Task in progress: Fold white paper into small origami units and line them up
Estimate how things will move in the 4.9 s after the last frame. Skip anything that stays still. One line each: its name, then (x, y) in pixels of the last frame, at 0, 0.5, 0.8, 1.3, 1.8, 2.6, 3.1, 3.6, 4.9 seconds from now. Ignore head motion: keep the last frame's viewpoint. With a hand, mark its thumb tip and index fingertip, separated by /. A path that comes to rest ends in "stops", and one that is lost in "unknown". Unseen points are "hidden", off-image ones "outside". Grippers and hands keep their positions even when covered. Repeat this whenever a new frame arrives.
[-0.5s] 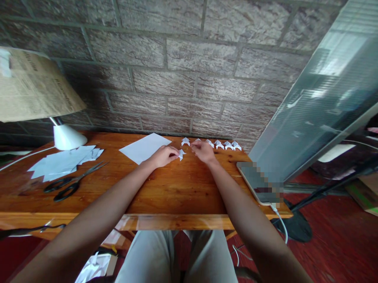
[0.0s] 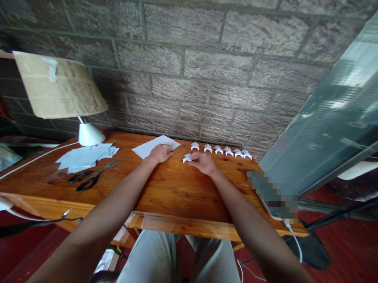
small white origami unit: (187, 158) (182, 148) (181, 144) (181, 144) (182, 144) (182, 144) hidden hidden hidden
white paper sheet: (154, 147) (139, 148) (138, 147) (139, 147) (143, 148) (171, 125) (188, 146) (193, 148) (191, 155)
left hand: (172, 151)/(173, 150) (161, 148)/(163, 147) (157, 147)/(163, 143) (159, 147)/(164, 144) (161, 151)/(168, 143) (165, 135)/(165, 122) (179, 138)/(176, 133) (183, 145)/(183, 141) (183, 140)/(183, 140)
right hand: (189, 162)/(189, 158) (185, 150)/(184, 150) (183, 145)/(183, 145) (175, 149)/(175, 148) (195, 147)/(193, 148) (205, 146)/(203, 145) (204, 144)/(202, 141) (202, 148)/(201, 146) (197, 152)/(193, 144)

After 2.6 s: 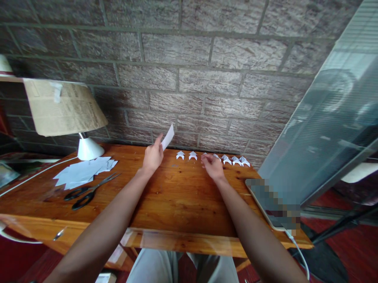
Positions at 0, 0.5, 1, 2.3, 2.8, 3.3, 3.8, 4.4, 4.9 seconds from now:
white paper sheet: (168, 138) (183, 158) (189, 159) (188, 167) (180, 173) (182, 181) (182, 184) (183, 183) (180, 185)
left hand: (163, 147)/(162, 135) (175, 149)/(173, 144) (180, 156)/(180, 152) (180, 151)/(180, 151) (179, 149)/(182, 150) (180, 151)/(184, 145) stops
right hand: (202, 156)/(201, 155) (200, 154)/(199, 151) (199, 158)/(198, 156) (194, 163)/(190, 155) (183, 174)/(180, 163) (186, 167)/(184, 165) (185, 171)/(182, 166) (185, 169)/(183, 165) (184, 170)/(181, 168)

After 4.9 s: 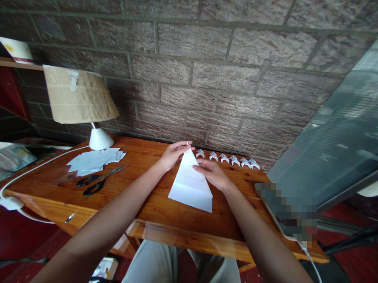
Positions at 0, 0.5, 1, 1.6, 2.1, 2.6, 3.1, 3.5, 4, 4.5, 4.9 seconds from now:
white paper sheet: (191, 183) (189, 185) (189, 185) (191, 185) (193, 192) (192, 191) (197, 182) (200, 176) (203, 172) stops
left hand: (191, 147)/(192, 143) (190, 147)/(190, 146) (190, 145)/(190, 148) (193, 148)/(193, 151) (198, 155)/(200, 157) (197, 153)/(200, 156) (200, 160)/(201, 160) (200, 163)/(201, 163) (201, 164)/(200, 163) (200, 163)/(200, 162) (199, 162)/(197, 162)
right hand: (193, 168)/(190, 165) (191, 169)/(188, 166) (191, 169)/(188, 167) (192, 168)/(189, 167) (195, 162)/(192, 161) (194, 163)/(192, 162) (204, 155)/(202, 156) (212, 150)/(210, 151) (217, 148)/(215, 150) (217, 148)/(215, 149) (214, 149)/(211, 152)

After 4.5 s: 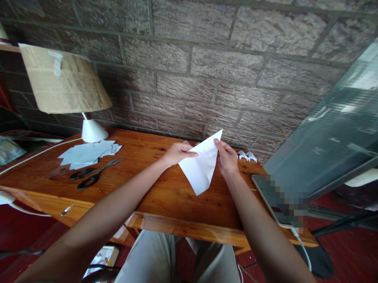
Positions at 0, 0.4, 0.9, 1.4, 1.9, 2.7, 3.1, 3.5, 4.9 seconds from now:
white paper sheet: (201, 164) (199, 162) (196, 159) (194, 155) (192, 148) (187, 172) (193, 186) (193, 190) (182, 168)
left hand: (199, 155)/(198, 154) (198, 154)/(195, 154) (194, 149)/(193, 147) (192, 146)/(191, 144) (188, 140)/(187, 140) (190, 141)/(191, 143) (197, 149)/(198, 149) (196, 147)/(197, 146) (179, 134)/(178, 134)
right hand: (216, 140)/(214, 141) (213, 141)/(210, 144) (203, 151)/(199, 157) (201, 158)/(198, 163) (201, 156)/(199, 160) (199, 162)/(195, 163) (195, 159)/(192, 157) (195, 155)/(192, 158) (193, 167)/(193, 170)

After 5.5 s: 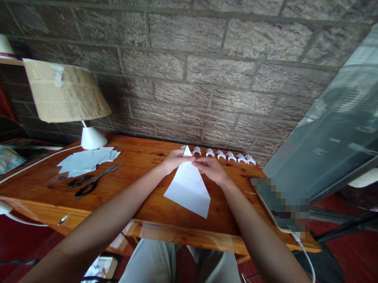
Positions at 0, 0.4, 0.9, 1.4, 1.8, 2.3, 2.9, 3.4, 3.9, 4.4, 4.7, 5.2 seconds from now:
white paper sheet: (188, 186) (190, 191) (190, 188) (194, 193) (194, 189) (194, 190) (189, 196) (192, 187) (197, 188) (198, 194) (198, 193) (203, 186)
left hand: (195, 158)/(194, 156) (186, 144)/(187, 148) (192, 152)/(192, 153) (192, 155)/(193, 154) (191, 150)/(191, 151) (190, 151)/(190, 151) (190, 155)/(189, 153) (194, 159)/(192, 158) (200, 163)/(196, 169) (203, 167)/(199, 172) (203, 168)/(202, 170) (202, 170)/(199, 175)
right hand: (192, 163)/(191, 165) (191, 165)/(191, 169) (192, 165)/(191, 167) (192, 163)/(191, 166) (192, 162)/(192, 165) (193, 162)/(191, 164) (190, 164)/(188, 165) (195, 160)/(193, 162) (204, 150)/(201, 151) (206, 153)/(204, 153) (206, 153)/(205, 153) (214, 146)/(213, 145)

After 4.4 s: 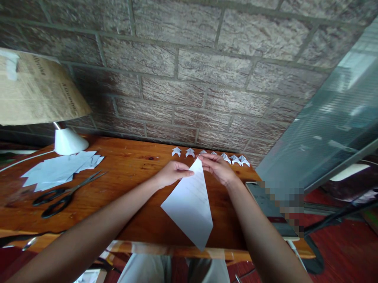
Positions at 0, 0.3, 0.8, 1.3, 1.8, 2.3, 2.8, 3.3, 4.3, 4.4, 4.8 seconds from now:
white paper sheet: (191, 204) (191, 204) (196, 194) (194, 193) (195, 196) (195, 196) (195, 189) (193, 192) (180, 193) (180, 193) (170, 180)
left hand: (196, 174)/(191, 179) (196, 175)/(195, 176) (195, 177)/(192, 181) (194, 177)/(192, 180) (195, 179)/(192, 182) (196, 177)/(193, 180) (194, 172)/(191, 178) (193, 169)/(192, 173) (182, 153)/(182, 155) (181, 152)/(181, 153) (168, 145)/(169, 146)
right hand: (199, 159)/(197, 158) (200, 158)/(198, 157) (208, 150)/(207, 149) (208, 153)/(204, 153) (211, 153)/(208, 150) (211, 151)/(208, 150) (207, 152)/(204, 153) (198, 156)/(196, 158) (183, 170)/(181, 174) (183, 172)/(181, 176) (182, 179)/(181, 181)

